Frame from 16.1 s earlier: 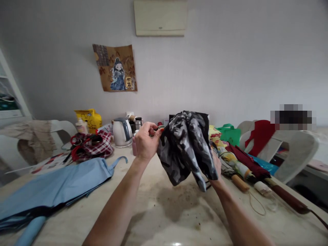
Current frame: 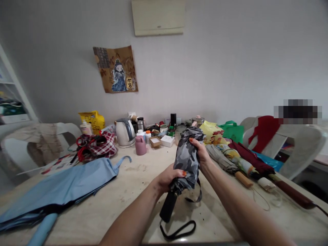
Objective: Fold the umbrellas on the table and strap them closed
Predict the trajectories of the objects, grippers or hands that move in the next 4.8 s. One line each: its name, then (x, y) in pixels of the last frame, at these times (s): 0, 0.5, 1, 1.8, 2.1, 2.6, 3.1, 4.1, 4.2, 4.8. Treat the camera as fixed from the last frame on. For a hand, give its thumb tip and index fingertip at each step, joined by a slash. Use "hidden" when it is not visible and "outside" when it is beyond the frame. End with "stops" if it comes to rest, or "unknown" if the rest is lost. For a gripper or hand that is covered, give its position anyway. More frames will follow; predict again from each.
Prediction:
grey camouflage folding umbrella: (183, 167) (180, 161) (179, 162) (183, 166) (183, 166) (182, 165) (185, 162) (189, 164) (190, 165) (188, 168)
left hand: (185, 176)/(189, 172) (187, 174)/(176, 151) (186, 176)/(174, 152) (186, 168)/(182, 151) (183, 162)/(178, 150) (191, 177)/(186, 160) (187, 180)/(177, 154) (194, 186)/(187, 147) (189, 184)/(189, 152) (200, 180)/(190, 153)
right hand: (189, 139)/(190, 138) (180, 141)/(185, 138) (176, 147)/(182, 145) (182, 148)/(184, 148) (181, 148)/(183, 148) (178, 150)/(182, 149) (180, 149)/(187, 146) (186, 153)/(188, 148) (189, 153)/(189, 148) (182, 152)/(186, 147)

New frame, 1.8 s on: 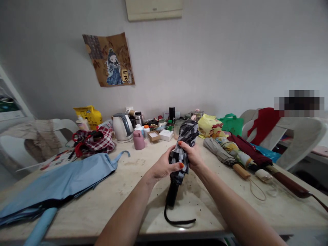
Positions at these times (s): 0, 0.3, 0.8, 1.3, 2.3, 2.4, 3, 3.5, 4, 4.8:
grey camouflage folding umbrella: (180, 160) (180, 160) (179, 159) (182, 156) (186, 158) (187, 159) (185, 162) (183, 163) (164, 153) (170, 150)
left hand: (183, 162)/(180, 145) (180, 156)/(175, 144) (188, 170)/(184, 154) (185, 174)/(175, 148) (191, 179)/(184, 141) (186, 178)/(186, 146) (197, 174)/(188, 147) (188, 179)/(188, 169) (170, 164)/(173, 156) (174, 164)/(172, 155)
right hand: (179, 142)/(182, 142) (178, 142)/(180, 142) (175, 144)/(179, 143) (177, 143)/(184, 140) (183, 147)/(185, 141) (186, 147)/(186, 142) (179, 146)/(184, 140) (179, 148)/(179, 144) (176, 173)/(174, 149) (176, 171)/(179, 185)

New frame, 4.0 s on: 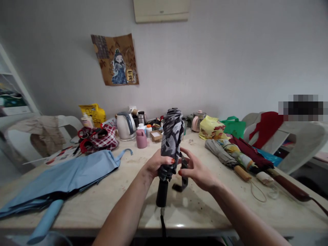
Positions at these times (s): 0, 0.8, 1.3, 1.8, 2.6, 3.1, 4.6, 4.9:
grey camouflage folding umbrella: (169, 152) (174, 149) (182, 150) (181, 164) (183, 165) (181, 157) (165, 153) (165, 152)
right hand: (180, 171)/(177, 149) (181, 168)/(183, 182) (166, 145)/(163, 153) (192, 163)/(176, 145) (187, 167)/(178, 151) (177, 156)/(178, 150) (179, 153)/(178, 155) (183, 150)/(184, 157)

